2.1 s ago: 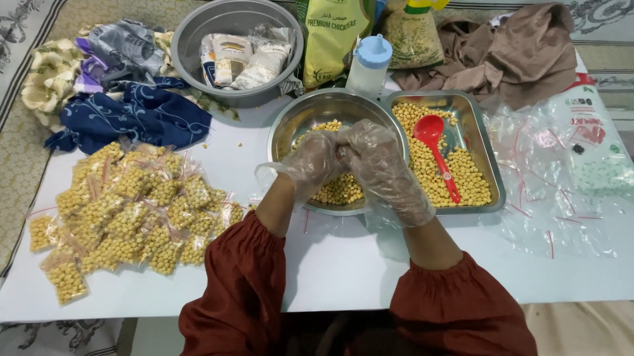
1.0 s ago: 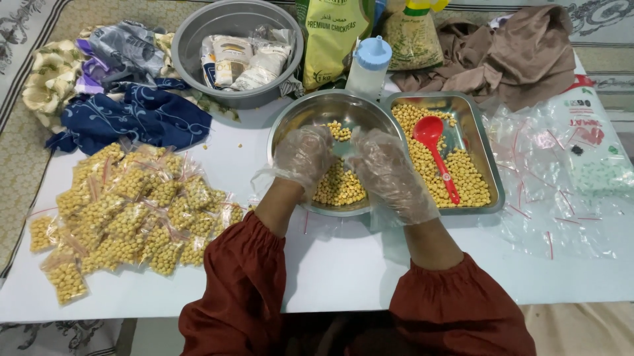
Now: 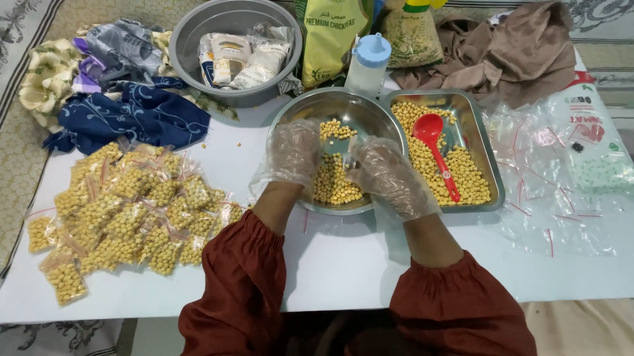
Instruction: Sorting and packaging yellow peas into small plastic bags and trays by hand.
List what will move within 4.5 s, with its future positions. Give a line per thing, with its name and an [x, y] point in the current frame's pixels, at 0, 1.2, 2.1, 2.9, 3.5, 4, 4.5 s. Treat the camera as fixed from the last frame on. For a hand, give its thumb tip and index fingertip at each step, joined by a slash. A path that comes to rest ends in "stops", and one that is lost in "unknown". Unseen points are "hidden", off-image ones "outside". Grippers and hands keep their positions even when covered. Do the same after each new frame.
small clear zip bag of yellow peas: hidden [337, 158] [335, 161] [336, 154] [337, 149] [328, 149] [337, 146]
left hand: [318, 141]/[312, 142] [342, 157]/[333, 154] [336, 154]/[329, 148] [325, 145]/[315, 141] [346, 164]/[344, 150] [332, 158]/[322, 149] [348, 165]/[342, 145]
right hand: [373, 138]/[373, 124] [347, 148]/[345, 145] [339, 168]/[340, 148] [344, 177]/[350, 162] [341, 147]/[335, 140] [346, 152]/[342, 151] [342, 139]/[341, 134]

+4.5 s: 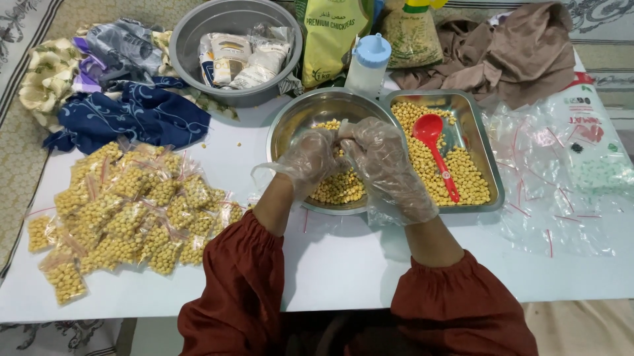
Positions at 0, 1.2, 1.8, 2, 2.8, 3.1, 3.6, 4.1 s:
small clear zip bag of yellow peas: [337, 146] [338, 141] [344, 136] [344, 135] [345, 143] [344, 146] [346, 145] [347, 139]
left hand: [347, 166]/[342, 145] [360, 157]/[345, 133] [352, 151]/[341, 132] [349, 151]/[342, 132] [348, 133]/[350, 133] [345, 125]/[348, 127] [345, 126]/[347, 128] [350, 142]/[348, 134]
right hand: [341, 139]/[340, 134] [352, 135]/[345, 131] [358, 129]/[346, 121] [361, 133]/[346, 124] [358, 135]/[348, 130] [348, 138]/[344, 130] [349, 137]/[346, 126] [354, 128]/[353, 125]

